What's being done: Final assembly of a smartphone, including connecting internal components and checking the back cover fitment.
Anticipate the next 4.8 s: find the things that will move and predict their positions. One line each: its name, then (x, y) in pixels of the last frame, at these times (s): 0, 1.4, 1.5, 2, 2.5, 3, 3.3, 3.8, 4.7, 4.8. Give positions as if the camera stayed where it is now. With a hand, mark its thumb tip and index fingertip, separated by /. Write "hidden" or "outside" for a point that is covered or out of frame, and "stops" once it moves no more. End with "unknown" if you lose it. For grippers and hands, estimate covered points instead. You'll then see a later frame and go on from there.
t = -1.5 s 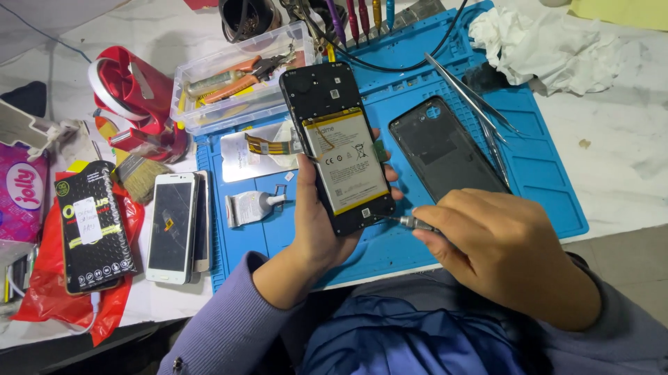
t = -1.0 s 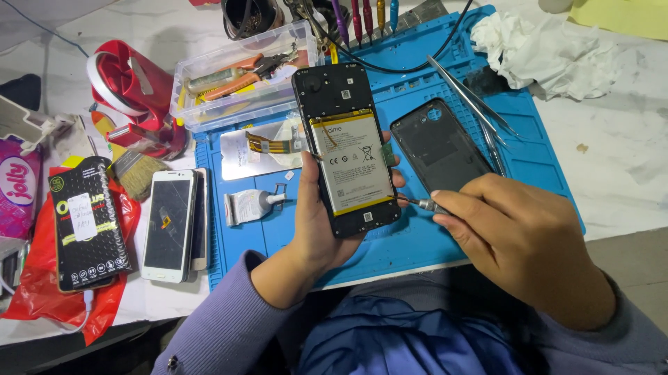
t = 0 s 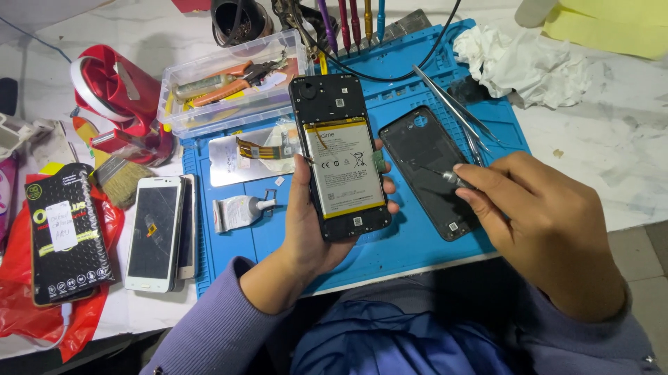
opened black smartphone with exposed battery: (340, 157) (322, 157) (322, 158) (323, 158) (320, 157) (327, 158) stops
silver precision screwdriver: (457, 181) (427, 163) (425, 161) (424, 163) (431, 171) (417, 209) (414, 215) (416, 212) stops
left hand: (297, 155)/(377, 141) (293, 166)/(353, 146) (294, 167)/(353, 146) (296, 166)/(350, 144) (292, 167)/(351, 146) (294, 164)/(355, 135) (293, 166)/(373, 146) stops
right hand: (464, 188)/(462, 172) (454, 165)/(429, 156) (452, 164)/(428, 154) (453, 167)/(426, 157) (460, 175)/(436, 165) (430, 208)/(415, 203) (416, 218)/(398, 210) (416, 213)/(399, 208) (424, 213)/(403, 212) (422, 214)/(404, 212)

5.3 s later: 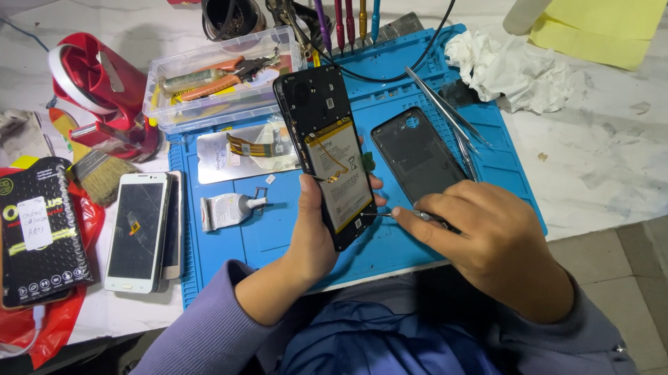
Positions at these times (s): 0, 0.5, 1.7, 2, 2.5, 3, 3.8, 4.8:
opened black smartphone with exposed battery: (327, 156) (325, 156) (341, 154) (342, 155) (339, 155) (338, 154) (339, 155) (325, 154)
silver precision screwdriver: (417, 216) (416, 214) (405, 219) (400, 219) (398, 219) (396, 218) (398, 219) (423, 152)
left hand: (302, 181)/(356, 145) (300, 182)/(355, 143) (325, 195)/(365, 173) (325, 197)/(364, 168) (324, 191)/(363, 169) (323, 197)/(361, 166) (326, 199)/(362, 164) (311, 183)/(356, 161)
right hand: (418, 214)/(399, 213) (415, 212)/(399, 213) (412, 220)/(407, 215) (396, 224)/(419, 228) (392, 224)/(420, 228) (391, 218)/(413, 225) (396, 215)/(417, 226) (435, 158)/(425, 151)

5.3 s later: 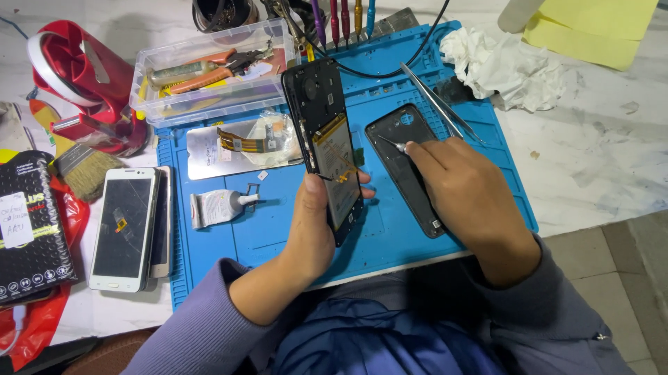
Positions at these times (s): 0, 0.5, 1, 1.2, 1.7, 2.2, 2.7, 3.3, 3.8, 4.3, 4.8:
opened black smartphone with exposed battery: (324, 150) (320, 149) (309, 146) stops
silver precision screwdriver: (407, 149) (406, 152) (407, 155) (397, 180) (366, 220) (362, 220) (349, 218) (341, 216) (426, 154) (479, 124) (448, 126)
left hand: (308, 179)/(356, 159) (306, 180)/(351, 153) (286, 170)/(341, 146) (282, 161)/(341, 147) (281, 160)/(341, 147) (283, 162)/(344, 147) (280, 152)/(341, 143) (268, 152)/(334, 139) (275, 153)/(334, 136) stops
right hand: (422, 169)/(409, 144) (421, 168)/(408, 147) (432, 167)/(414, 154) (423, 186)/(402, 180) (398, 226)/(367, 216) (391, 228)/(363, 218) (380, 230)/(352, 218) (370, 236)/(344, 217) (456, 167)/(426, 150) (493, 140)/(476, 108) (468, 140)/(450, 124)

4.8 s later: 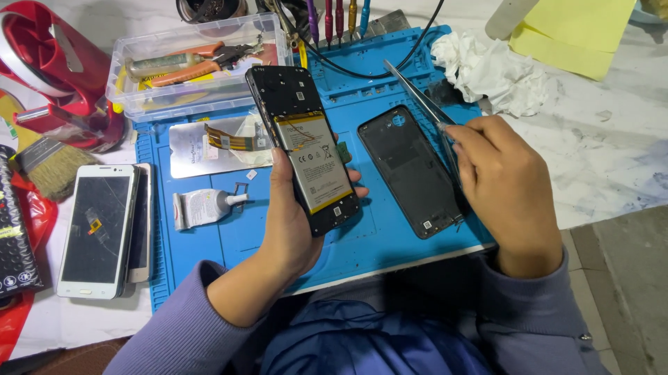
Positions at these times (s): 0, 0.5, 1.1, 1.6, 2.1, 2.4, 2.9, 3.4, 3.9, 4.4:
opened black smartphone with exposed battery: (304, 149) (305, 150) (305, 149) (302, 149) (301, 149) (303, 149) (325, 156) (318, 154) stops
silver precision screwdriver: (444, 128) (441, 126) (436, 124) (406, 162) (407, 162) (389, 178) (351, 222) (355, 228) (359, 233) (421, 166)
curved metal tweezers: (423, 100) (422, 93) (432, 90) (425, 92) stops
left hand: (272, 154)/(333, 138) (276, 154)/(336, 139) (277, 153)/(333, 135) (271, 155)/(331, 137) (270, 153)/(330, 139) (273, 155)/(334, 143) (294, 164)/(357, 158) (286, 161)/(349, 146) (286, 161)/(352, 149) (286, 160)/(347, 143)
right hand: (463, 142)/(446, 126) (465, 142)/(444, 128) (474, 141)/(440, 121) (450, 173)/(411, 156) (456, 171)/(413, 156) (423, 197)/(389, 174) (383, 230)/(349, 215) (387, 248)/(338, 226) (372, 246)/(347, 211) (430, 166)/(431, 170)

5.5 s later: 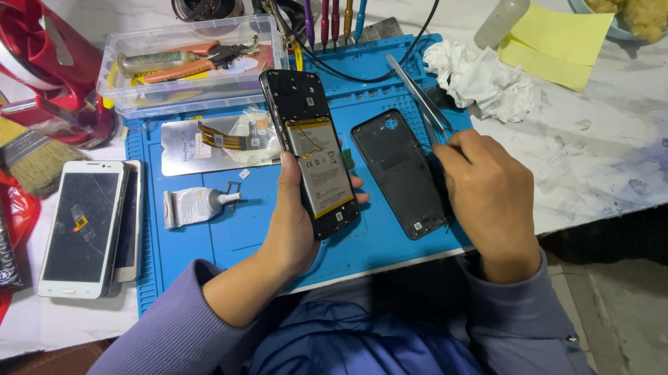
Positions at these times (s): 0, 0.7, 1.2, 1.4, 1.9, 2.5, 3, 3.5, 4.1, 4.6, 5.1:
silver precision screwdriver: hidden (437, 165) (435, 163) (435, 162) (408, 185) (355, 232) (362, 226) (363, 223) (382, 227) (380, 230) (377, 231)
left hand: (282, 159)/(341, 145) (280, 159)/(340, 144) (280, 159)/(338, 143) (279, 159)/(339, 143) (280, 156)/(338, 144) (278, 158)/(341, 149) (275, 159)/(337, 148) stops
right hand: (466, 159)/(439, 154) (452, 168)/(440, 164) (453, 163)/(437, 162) (456, 166)/(438, 162) (428, 194)/(412, 182) (379, 237)/(358, 229) (387, 231)/(360, 224) (391, 234)/(359, 220) (381, 230)/(356, 223) (378, 237)/(352, 227) (375, 236)/(349, 229)

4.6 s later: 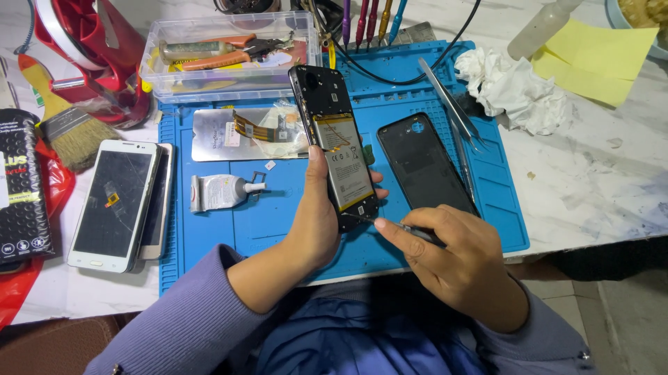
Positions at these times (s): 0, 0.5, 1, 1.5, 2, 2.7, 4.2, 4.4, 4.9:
opened black smartphone with exposed battery: (334, 148) (334, 148) (339, 147) (363, 149) (367, 152) (360, 154) (338, 149) (345, 151) (351, 154)
silver precision screwdriver: (407, 229) (404, 229) (404, 232) (406, 235) (399, 237) (390, 230) (387, 231) (385, 226) (379, 226)
left hand: (306, 151)/(363, 143) (306, 151)/(365, 145) (318, 152)/(369, 151) (350, 166)/(383, 163) (353, 168)/(384, 165) (331, 155)/(385, 163) (299, 144)/(370, 140) (305, 146)/(378, 153) (316, 151)/(383, 163)
right hand: (404, 236)/(380, 224) (401, 234)/(377, 225) (409, 232)/(378, 229) (411, 235)/(391, 233) (401, 248)/(403, 232) (397, 245)/(395, 224) (401, 239)/(389, 220) (398, 234)/(385, 215) (393, 239)/(380, 214)

